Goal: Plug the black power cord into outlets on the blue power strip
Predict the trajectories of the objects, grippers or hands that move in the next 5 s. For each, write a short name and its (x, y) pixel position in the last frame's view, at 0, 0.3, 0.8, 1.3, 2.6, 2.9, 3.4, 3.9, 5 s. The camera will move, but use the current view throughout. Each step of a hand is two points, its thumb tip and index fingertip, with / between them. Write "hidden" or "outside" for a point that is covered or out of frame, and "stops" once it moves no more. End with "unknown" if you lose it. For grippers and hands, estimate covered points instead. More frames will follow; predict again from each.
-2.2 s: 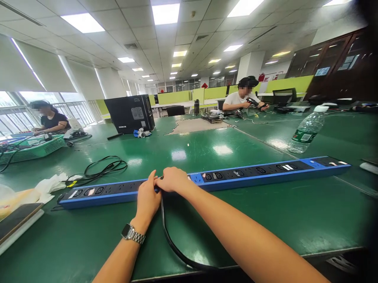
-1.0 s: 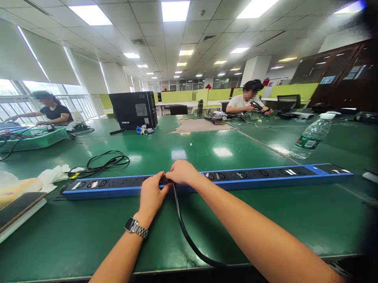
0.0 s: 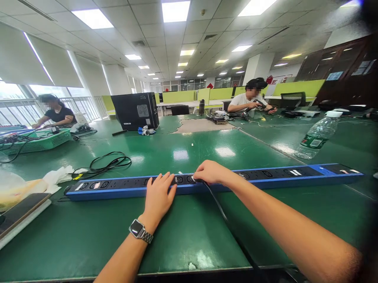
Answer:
black power cord: (224, 217) (224, 213) (227, 214) (223, 218) (229, 215) (228, 215) (224, 215) (234, 217) (241, 212)
left hand: (174, 185)/(175, 176) (192, 191)/(192, 178) (194, 194)/(194, 179) (195, 197)/(195, 180) (206, 196)/(203, 179) (196, 190)/(189, 175) (194, 191)/(189, 175) (194, 192)/(189, 175) (206, 186)/(206, 184)
right hand: (196, 176)/(197, 183) (197, 174)/(199, 180) (197, 175)/(199, 182) (198, 175)/(201, 182) (205, 173)/(210, 180) (205, 174)/(208, 181) (202, 173)/(206, 179) (206, 175)/(210, 183) (206, 174)/(211, 177)

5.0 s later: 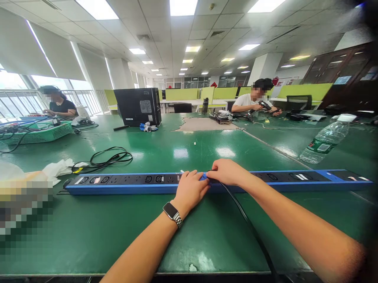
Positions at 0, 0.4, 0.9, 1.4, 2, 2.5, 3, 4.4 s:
black power cord: (245, 215) (237, 216) (234, 216) (229, 217) (242, 217) (216, 230) (219, 227) (227, 227)
left hand: (209, 187)/(209, 184) (207, 187)/(206, 187) (206, 187)/(206, 187) (206, 187)/(205, 188) (209, 179)/(209, 169) (215, 175)/(210, 169) (211, 175)/(208, 171) (217, 174)/(214, 168)
right hand: (210, 174)/(214, 178) (207, 173)/(211, 174) (207, 172)/(212, 178) (207, 169)/(212, 175) (216, 167)/(216, 171) (233, 171)/(232, 176) stops

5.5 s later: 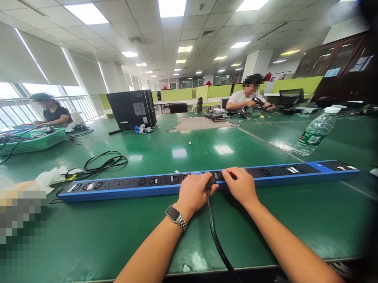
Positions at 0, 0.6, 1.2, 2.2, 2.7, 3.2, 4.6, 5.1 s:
black power cord: (213, 230) (215, 226) (214, 228) (206, 231) (220, 226) (219, 224) (244, 216) (252, 216)
left hand: (218, 186)/(211, 179) (207, 178)/(202, 172) (208, 179)/(206, 174) (207, 180)/(207, 173) (203, 178)/(201, 173) (198, 180)/(195, 171) (204, 186)/(204, 173) (204, 186)/(204, 173)
right hand: (224, 171)/(223, 176) (224, 171)/(223, 176) (224, 171)/(223, 176) (222, 172)/(222, 177) (222, 172)/(221, 178) (196, 172)/(201, 176) (213, 169)/(217, 176) (222, 167)/(227, 173)

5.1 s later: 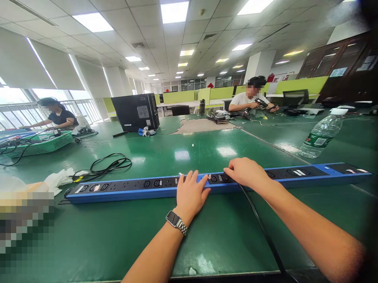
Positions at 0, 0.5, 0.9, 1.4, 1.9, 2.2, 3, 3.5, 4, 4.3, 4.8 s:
black power cord: (258, 219) (263, 220) (264, 222) (276, 221) (282, 227) (281, 225) (280, 216) (242, 215) (235, 215) (235, 217) (232, 216)
right hand: (226, 169)/(231, 175) (226, 169)/(229, 173) (230, 168)/(235, 174) (233, 168)/(239, 174) (233, 171)/(237, 175) (233, 171)/(237, 176) (226, 157)/(231, 163) (206, 169)/(210, 178) (205, 169)/(209, 177) (202, 169)/(206, 176) (200, 172)/(203, 176)

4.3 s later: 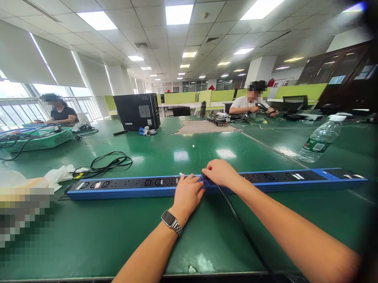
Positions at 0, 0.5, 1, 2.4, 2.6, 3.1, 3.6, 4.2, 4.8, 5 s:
black power cord: (236, 217) (232, 217) (225, 219) (180, 232) (171, 232) (173, 233) (171, 232) (202, 230) (205, 225) (206, 227)
left hand: (203, 189)/(206, 186) (201, 189)/(202, 190) (199, 189)/(200, 184) (179, 177)/(179, 172) (173, 179)/(173, 174) (174, 182)/(172, 175) (178, 173)/(174, 168) (203, 176)/(202, 172) stops
right hand: (204, 169)/(208, 177) (202, 172)/(205, 176) (201, 174)/(202, 175) (218, 172)/(218, 176) stops

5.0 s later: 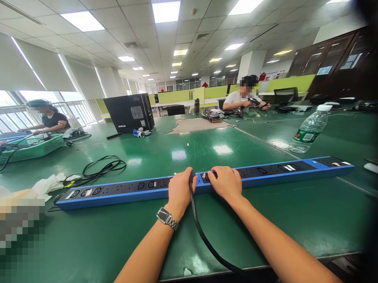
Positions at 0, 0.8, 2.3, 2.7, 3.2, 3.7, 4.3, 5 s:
black power cord: (199, 228) (217, 226) (267, 214) (263, 217) (269, 213) (272, 220) (261, 216) (217, 218)
left hand: (195, 176)/(194, 173) (198, 180)/(200, 172) (200, 180)/(201, 182) (199, 180)/(201, 181) (198, 180)/(201, 182) (199, 180)/(201, 182) (199, 194)/(201, 182) (196, 184)/(191, 171)
right hand: (211, 171)/(211, 173) (211, 171)/(211, 175) (227, 171)/(230, 171) (221, 173)/(222, 170) (225, 172)/(228, 174) (225, 174)/(229, 175) (210, 166)/(213, 166) (189, 173)/(194, 175)

